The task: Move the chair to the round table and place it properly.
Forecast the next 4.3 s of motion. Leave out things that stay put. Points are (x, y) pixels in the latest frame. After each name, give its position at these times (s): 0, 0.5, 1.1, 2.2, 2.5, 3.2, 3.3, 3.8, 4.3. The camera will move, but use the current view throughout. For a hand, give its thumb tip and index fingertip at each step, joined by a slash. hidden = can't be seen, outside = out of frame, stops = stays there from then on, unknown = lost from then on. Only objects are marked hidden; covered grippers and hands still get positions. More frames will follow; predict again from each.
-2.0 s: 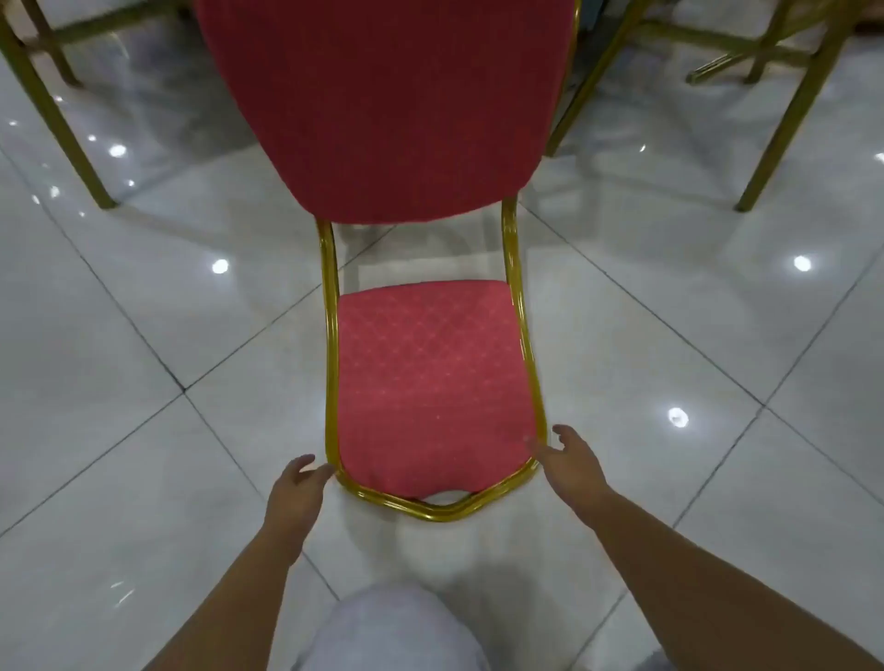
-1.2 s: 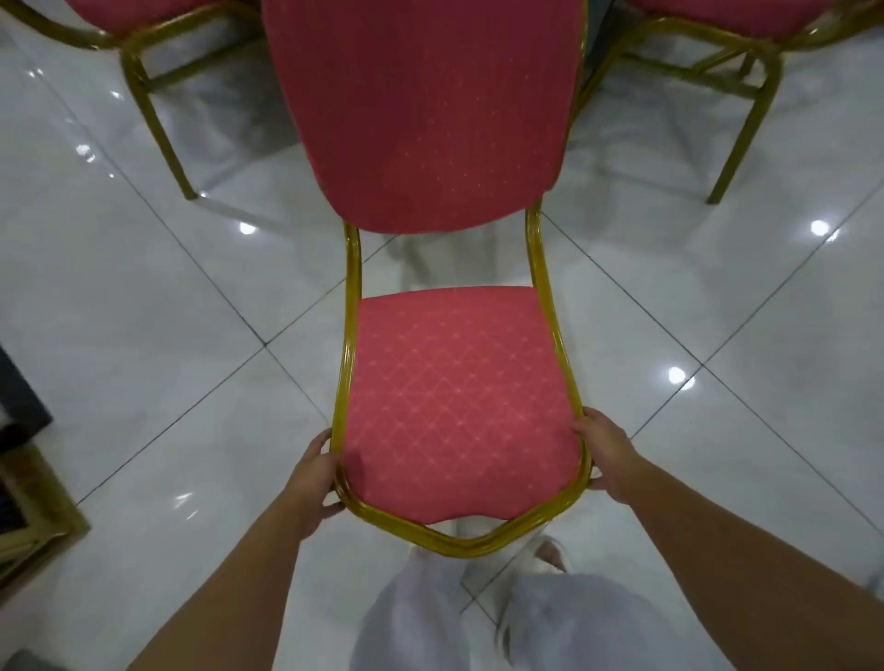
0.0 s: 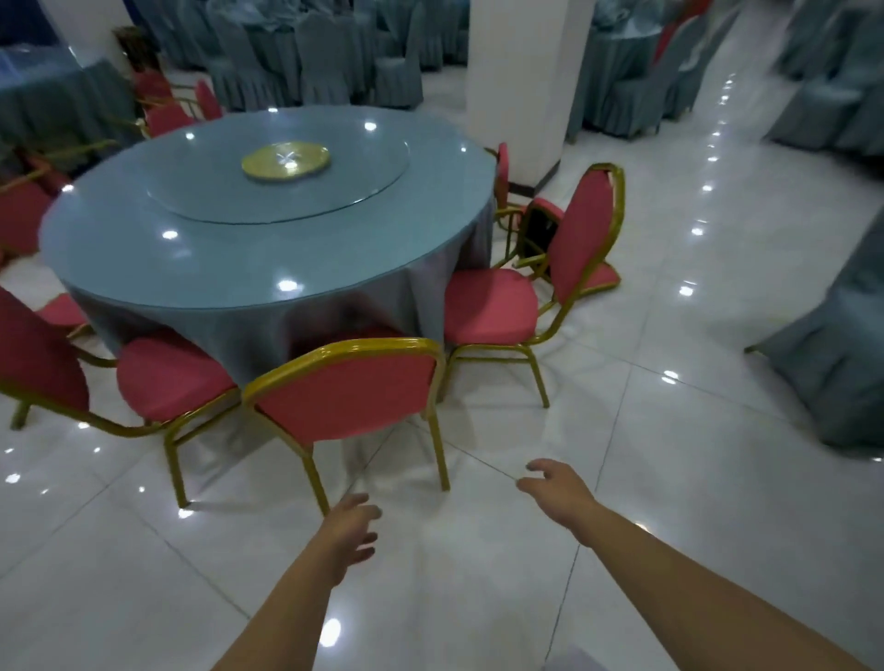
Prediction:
left hand: (377, 511)/(371, 498) (565, 388)/(560, 382) (685, 272)/(682, 273) (685, 190)/(676, 195) (671, 182)/(658, 187) (635, 166)/(624, 174) (645, 172)/(635, 182) (700, 173)/(691, 185) (649, 232)/(643, 243)
right hand: (517, 482)/(524, 469) (669, 392)/(668, 393) (739, 281)/(738, 284) (744, 180)/(741, 186) (727, 163)/(724, 170) (657, 142)/(650, 148) (651, 142)/(643, 148) (660, 149)/(652, 155) (624, 205)/(613, 207)

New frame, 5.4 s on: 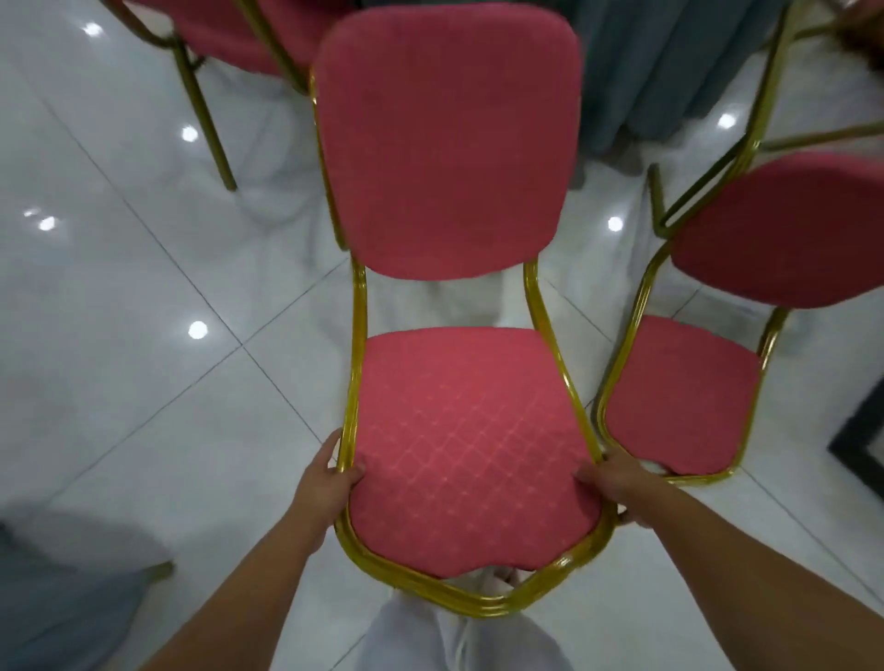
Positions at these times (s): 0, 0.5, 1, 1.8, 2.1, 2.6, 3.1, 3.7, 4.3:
red chair with gold frame: (449, 304) (385, 280) (451, 242) (594, 264) (545, 217) (460, 186) stops
left hand: (368, 458)/(344, 425) (205, 372)/(206, 305) (355, 280)/(349, 266) outside/(883, 194) outside/(567, 37) outside outside (865, 514)/(794, 453) (662, 412)/(627, 380)
right hand: (576, 471)/(585, 468) (599, 554)/(614, 574) (752, 532)/(766, 543) outside outside outside outside outside (753, 443)/(790, 428)

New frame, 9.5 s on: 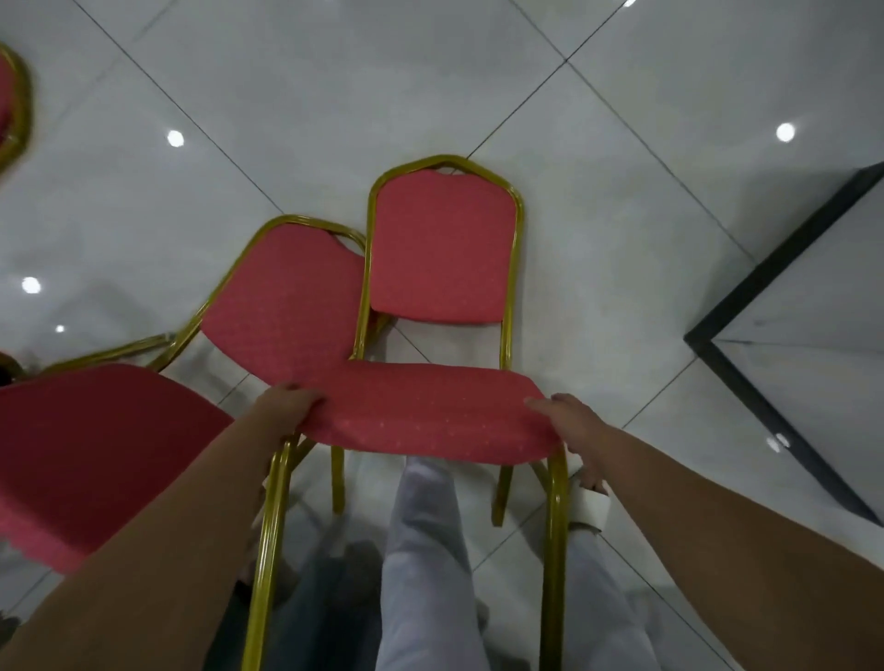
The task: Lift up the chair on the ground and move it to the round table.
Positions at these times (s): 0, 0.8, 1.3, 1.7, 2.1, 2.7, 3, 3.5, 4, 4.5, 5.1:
red chair with gold frame: (435, 371) (490, 306) (635, 124) (612, 210) (574, 305) (574, 305) (574, 305) (551, 246) (576, 260) (552, 288) (546, 290)
left hand: (328, 394)/(313, 397) (418, 300)/(384, 317) (528, 139)/(483, 100) (509, 274)/(477, 221) (581, 445)/(545, 392) outside/(820, 487) unknown
right hand: (521, 396)/(540, 401) (600, 335)/(616, 356) (769, 217)/(794, 199) (695, 335)/(736, 300) (813, 501)/(816, 433) outside unknown

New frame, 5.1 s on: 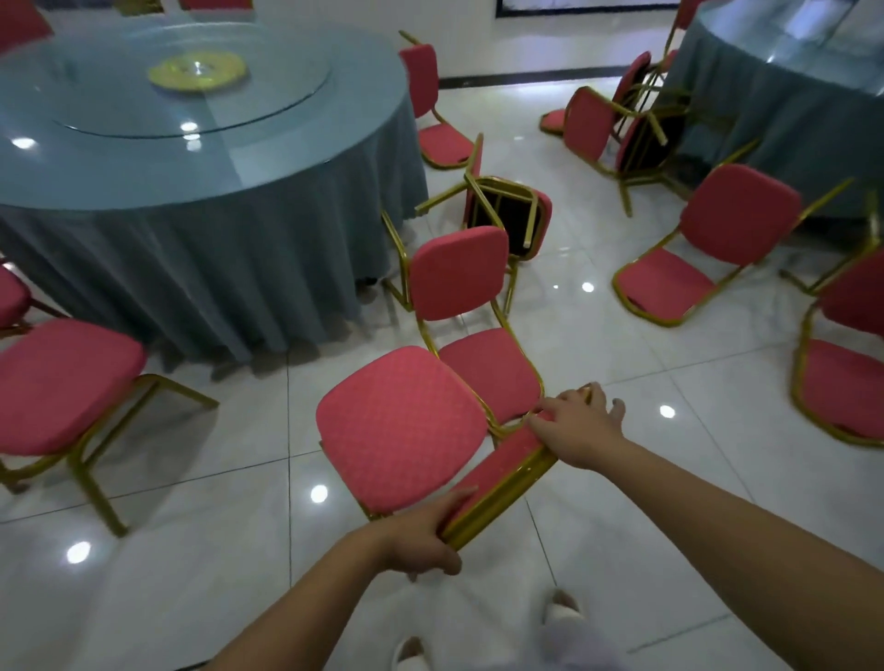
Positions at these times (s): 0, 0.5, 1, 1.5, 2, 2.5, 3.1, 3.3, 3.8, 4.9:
red chair with gold frame: (428, 450) (337, 521) stops
red chair with gold frame: (467, 315) (467, 315) (467, 315) (467, 315) (467, 315) (485, 317) (577, 262) (606, 259) (642, 269) (395, 323)
left hand: (459, 570)/(478, 489) (509, 401)/(502, 395) (599, 334)/(594, 335) (542, 370)/(535, 372) (474, 395)/(459, 410) (481, 405)/(473, 412) (592, 381)/(593, 389) (627, 367)/(632, 373) (658, 327)/(664, 330) (643, 203)/(638, 205)
right hand: (527, 412)/(531, 416) (584, 381)/(567, 385) (661, 304)/(649, 305) (623, 320)/(622, 324) (532, 359)/(542, 361) (537, 359)/(542, 364) (642, 290)/(646, 296) (675, 281)/(672, 286) (713, 241)/(695, 237) (653, 179)/(634, 180)

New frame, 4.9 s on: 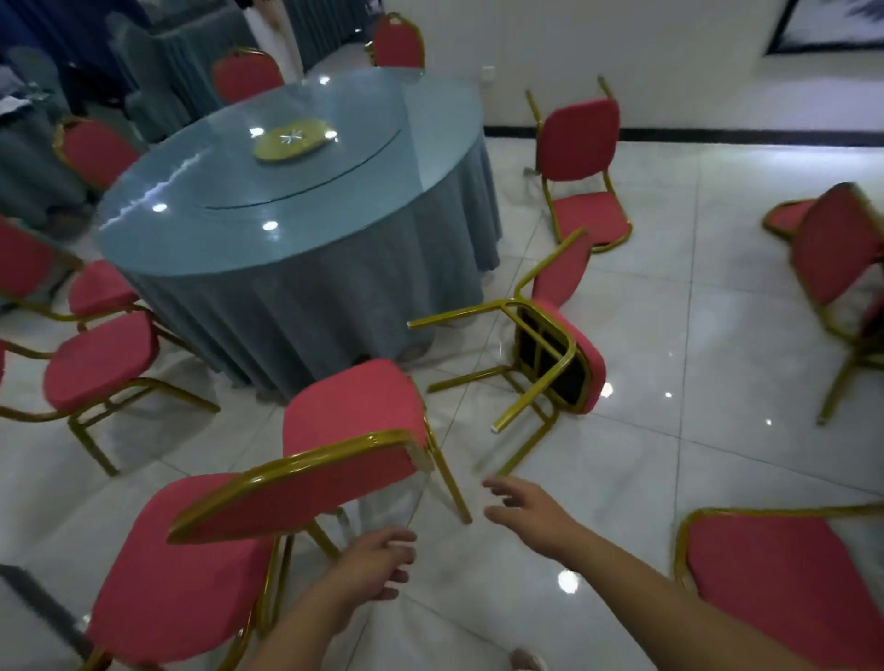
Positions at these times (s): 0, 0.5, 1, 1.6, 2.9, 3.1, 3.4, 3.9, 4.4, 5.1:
red chair with gold frame: (552, 339) (552, 339) (552, 339) (552, 339) (560, 319) (567, 322) (575, 287) (586, 174) (562, 146) (558, 94)
left hand: (410, 547)/(415, 541) (574, 373)/(576, 374) (631, 284)/(634, 282) (642, 222)/(644, 222) (593, 229)/(583, 233) (585, 239)/(582, 242) (593, 216)/(590, 220) (582, 113)/(587, 113) (540, 109)/(527, 104) (620, 70)/(614, 73)
right hand: (483, 509)/(478, 481) (685, 360)/(682, 349) (743, 275)/(739, 271) (760, 196)/(755, 199) (653, 211)/(653, 214) (665, 216)/(665, 221) (644, 194)/(643, 199) (611, 111)/(610, 115) (584, 106)/(577, 108) (654, 90)/(650, 94)

